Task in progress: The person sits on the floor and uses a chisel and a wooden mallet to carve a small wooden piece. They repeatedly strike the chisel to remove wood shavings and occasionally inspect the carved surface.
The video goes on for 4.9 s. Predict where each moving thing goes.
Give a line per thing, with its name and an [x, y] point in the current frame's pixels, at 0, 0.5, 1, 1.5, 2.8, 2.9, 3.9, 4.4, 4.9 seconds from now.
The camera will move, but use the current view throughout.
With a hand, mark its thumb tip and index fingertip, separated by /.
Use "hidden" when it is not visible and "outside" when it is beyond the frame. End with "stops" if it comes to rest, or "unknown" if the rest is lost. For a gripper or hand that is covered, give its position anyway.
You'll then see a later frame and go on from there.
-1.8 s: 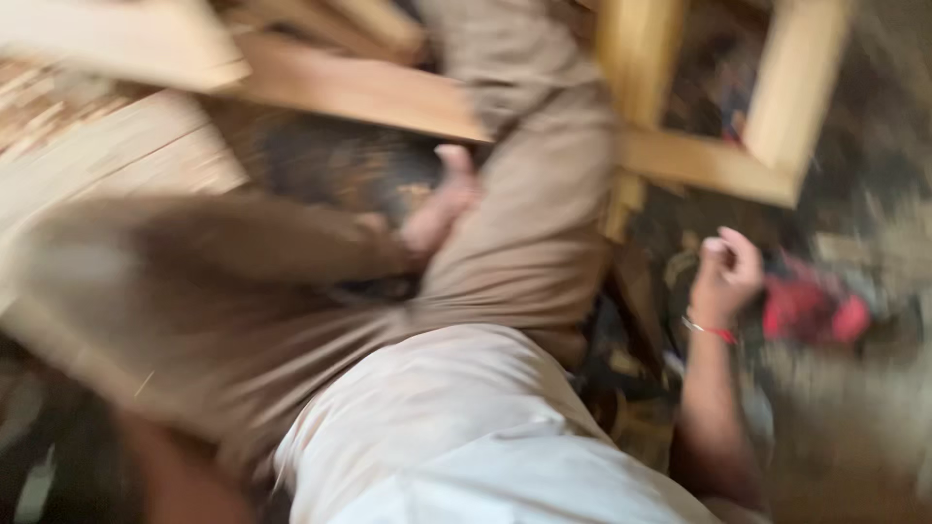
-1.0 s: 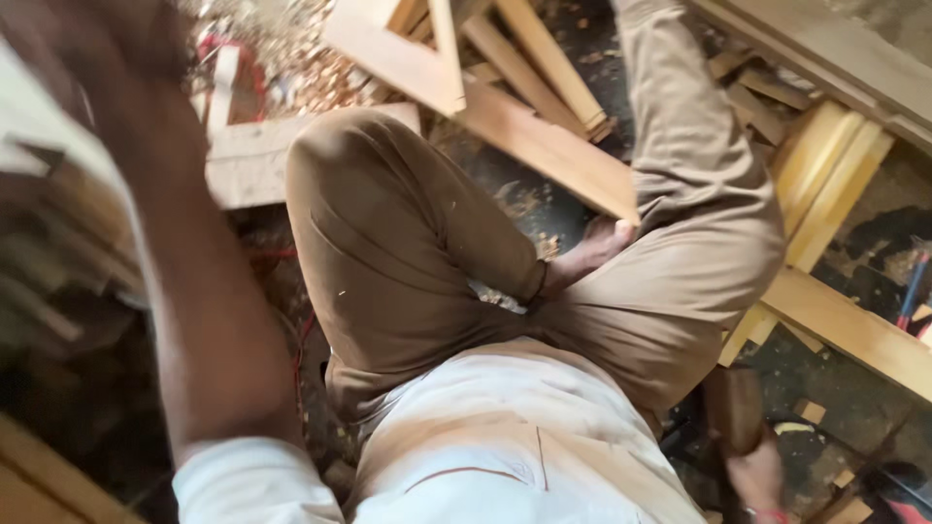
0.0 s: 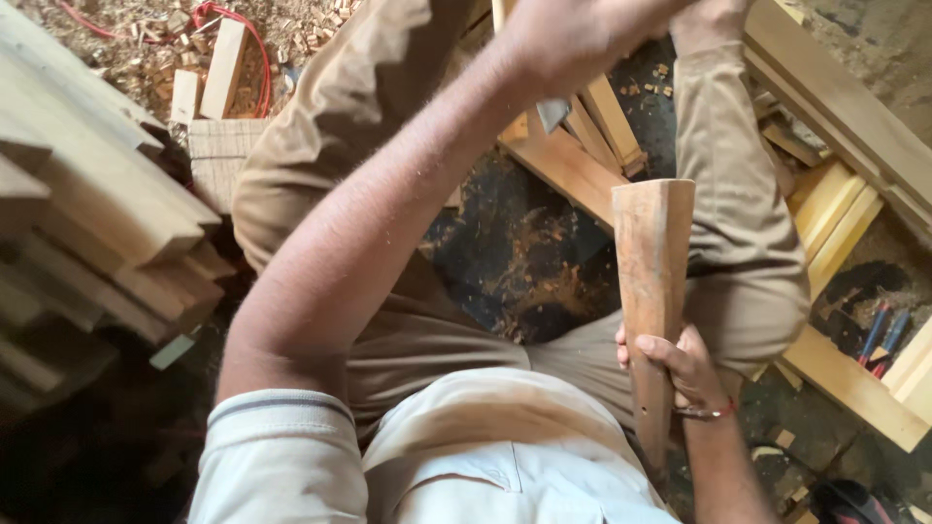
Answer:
wooden mallet: [652, 298] [587, 146] [574, 130] [583, 143] [796, 100] [739, 25] [776, 11] [811, 131] [810, 61]
wooden-handled chisel: [553, 108] [674, 47] [664, 30] [654, 92] [637, 72] [633, 71] [618, 53] [642, 71] [624, 74]
left hand: [671, 6]/[666, 11] [687, 86]/[687, 37] [698, 64]/[678, 20] [666, 113]/[666, 57] [663, 97]/[651, 52] [659, 100]/[659, 43] [666, 78]/[653, 40] [662, 102]/[658, 46] [653, 103]/[636, 71]
right hand: [642, 340]/[627, 325] [610, 269]/[612, 246] [606, 265]/[613, 245] [608, 264]/[620, 233] [789, 213]/[820, 184] [780, 204]/[807, 175] [760, 215]/[805, 191] [812, 241]/[832, 225] [804, 205]/[828, 197]

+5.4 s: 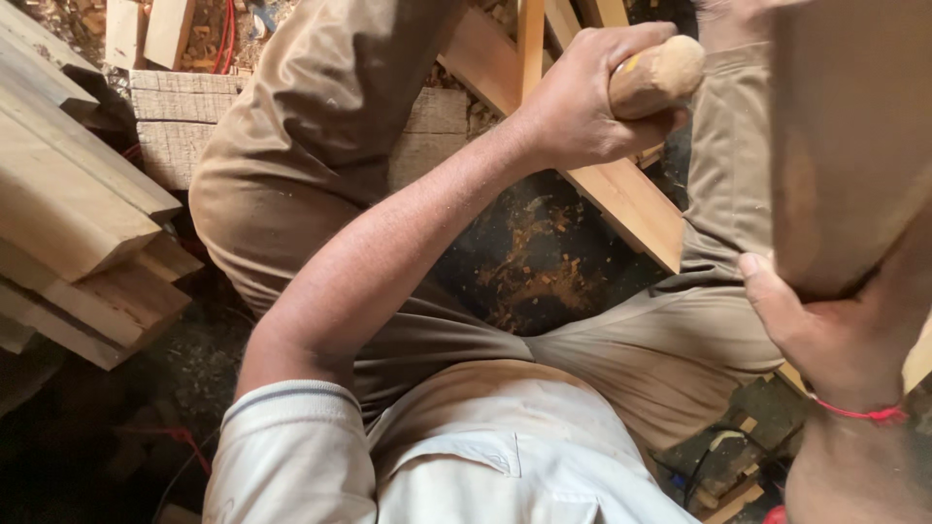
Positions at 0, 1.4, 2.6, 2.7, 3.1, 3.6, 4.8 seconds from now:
wooden mallet: [848, 146] [864, 142] [813, 139] [837, 148] [871, 163] [872, 207] [761, 121]
wooden-handled chisel: [651, 80] [654, 73] [650, 60] [671, 81] [670, 79] [661, 70] [627, 90]
left hand: [671, 119]/[670, 74] [671, 110]/[680, 45] [677, 108]/[689, 55] [689, 113]/[701, 61] [676, 119]/[685, 66] [668, 111]/[675, 54] [654, 121]/[674, 67]
right hand: [751, 254]/[874, 202] [806, 250]/[824, 235] [750, 243]/[897, 181] [753, 251]/[887, 196] [787, 264]/[818, 256] [798, 261]/[799, 288] [767, 234]/[808, 225]

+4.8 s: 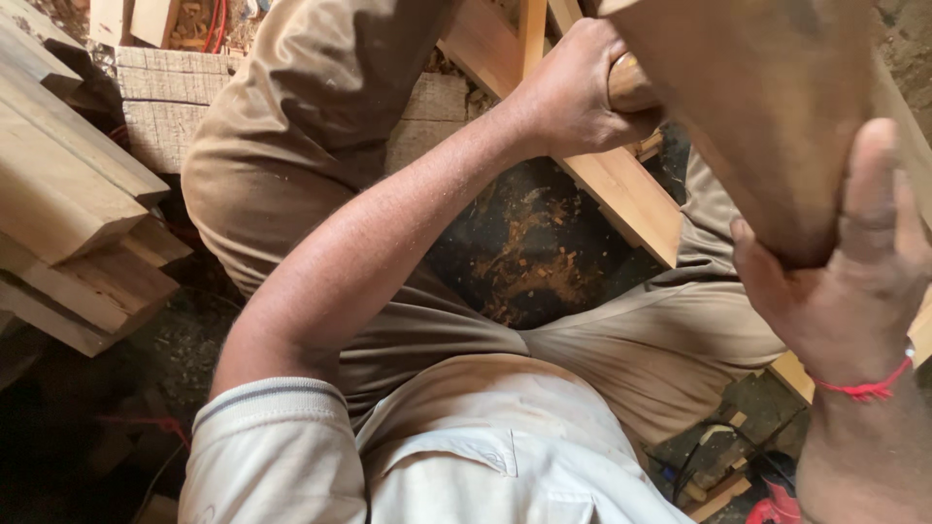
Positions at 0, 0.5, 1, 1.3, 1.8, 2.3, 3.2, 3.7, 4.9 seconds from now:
wooden mallet: [765, 116] [870, 136] [857, 136] [723, 200] [537, 310] [537, 310] [537, 310] [537, 310] [688, 175]
wooden-handled chisel: [629, 83] [646, 73] [635, 82] [562, 25] [603, 194] [626, 217] [618, 192] [448, 57] hidden
left hand: [656, 115]/[677, 59] [662, 114]/[661, 66] [640, 122]/[650, 76] [636, 61]/[607, 58] [645, 134]/[624, 137] [519, 66]/[499, 38] [596, 141]/[588, 82] [536, 71]/[492, 57] [528, 99]/[510, 84]
right hand: [768, 231]/[809, 222] [768, 249]/[874, 209] [758, 253]/[908, 191] [671, 318]/[753, 228] [578, 298]/[567, 258] [590, 260]/[575, 258] [581, 274]/[567, 273] [538, 339]/[543, 245] [815, 206]/outside

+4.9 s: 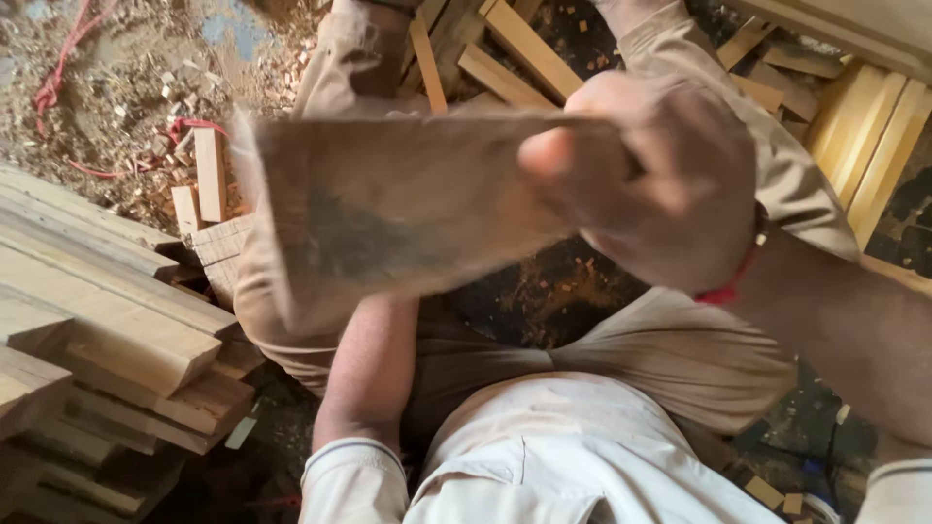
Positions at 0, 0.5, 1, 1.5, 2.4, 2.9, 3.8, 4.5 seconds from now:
wooden mallet: [430, 204] [459, 142] [428, 123] [463, 127] [473, 106] [588, 227] [592, 224] [513, 116]
left hand: [445, 150]/[429, 145] [434, 152]/[421, 139] [427, 150]/[416, 131] [436, 152]/[435, 131] [449, 155]/[437, 126] [436, 104]/[417, 115] [442, 103]/[437, 117] [460, 119]/[452, 120]
right hand: [553, 178]/[539, 166] [593, 180]/[589, 127] [564, 154]/[583, 60] [559, 136]/[505, 109] [581, 158]/[571, 80] [574, 278]/[588, 205] [588, 307]/[597, 264] [640, 162]/[611, 88]

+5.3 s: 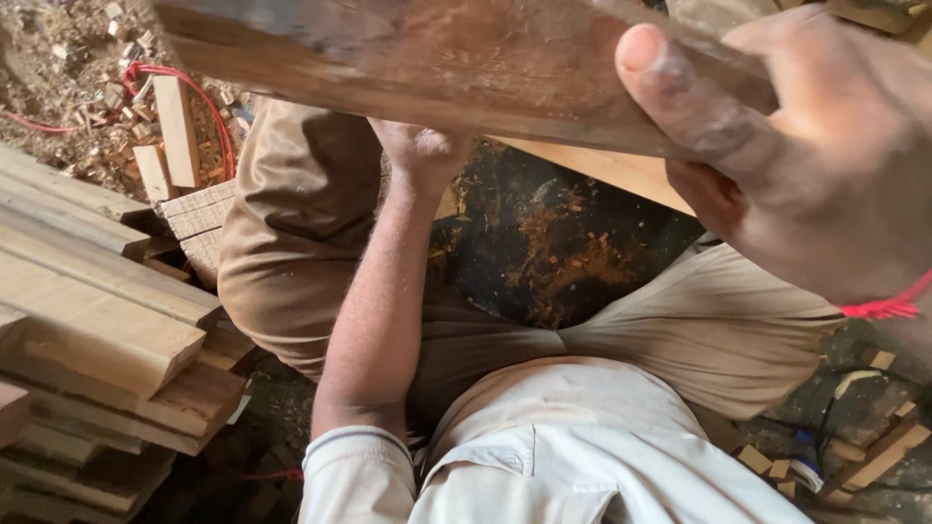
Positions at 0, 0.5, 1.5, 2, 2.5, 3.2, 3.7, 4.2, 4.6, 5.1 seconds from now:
wooden mallet: [488, 70] [439, 69] [492, 60] [432, 62] [451, 88] [485, 84] [447, 65] [496, 71] [503, 57] [516, 85]
left hand: [468, 92]/[457, 83] [465, 99]/[454, 88] [464, 98]/[449, 81] [465, 100]/[449, 79] [462, 109]/[444, 85] [457, 104]/[436, 77] [461, 103]/[438, 74] [463, 104]/[438, 71] [464, 111]/[438, 78] [470, 107]/[461, 111]
right hand: [676, 120]/[640, 71] [696, 128]/[691, 80] [668, 147]/[640, 98] [684, 161]/[671, 132] [716, 150]/[701, 124] [662, 144]/[616, 120] [694, 145]/[662, 130] [667, 143]/[623, 118] [665, 142]/[632, 112] [686, 150]/[649, 129]

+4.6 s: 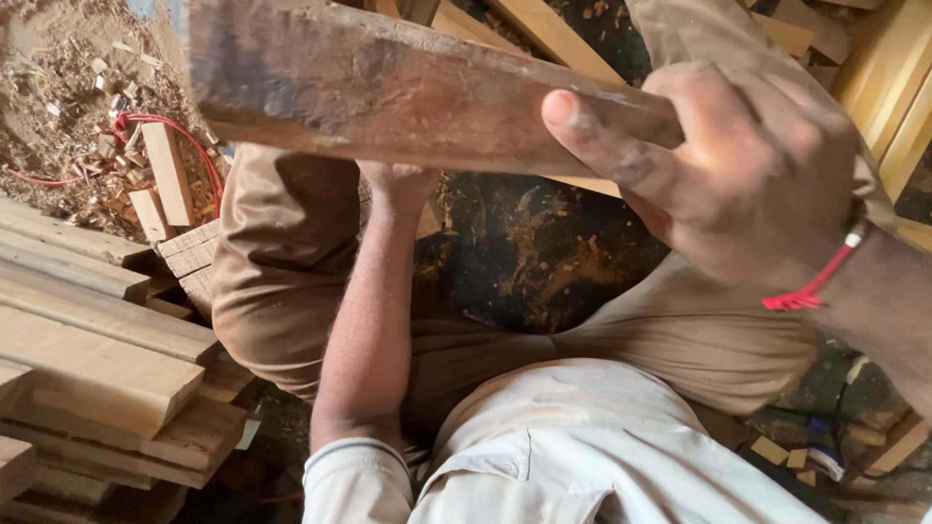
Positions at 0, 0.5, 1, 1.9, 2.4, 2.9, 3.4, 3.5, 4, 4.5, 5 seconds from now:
wooden mallet: [444, 95] [452, 122] [562, 101] [524, 122] [491, 133] [469, 131] [617, 145] [635, 216] [575, 316] stops
wooden-handled chisel: hidden hidden hidden hidden hidden hidden [360, 109] [312, 130] [585, 206] [613, 200] [622, 211]
small narrow wooden piece: [403, 36] [403, 36] [403, 36] [403, 36] [403, 36] [403, 36] [403, 36] [403, 36] [403, 36] [381, 13] [386, 30]
left hand: [442, 134]/[413, 106] [445, 131]/[436, 136] unknown
right hand: [611, 153]/[562, 135] [637, 157]/[576, 150] [650, 177]/[606, 141] [693, 178]/[641, 149] [681, 182]/[623, 153] [671, 183]/[599, 156] [692, 280]/[711, 167] [679, 327]/[691, 226] [604, 306]/[596, 263] [615, 246]/[599, 246] [619, 256]/[603, 253]

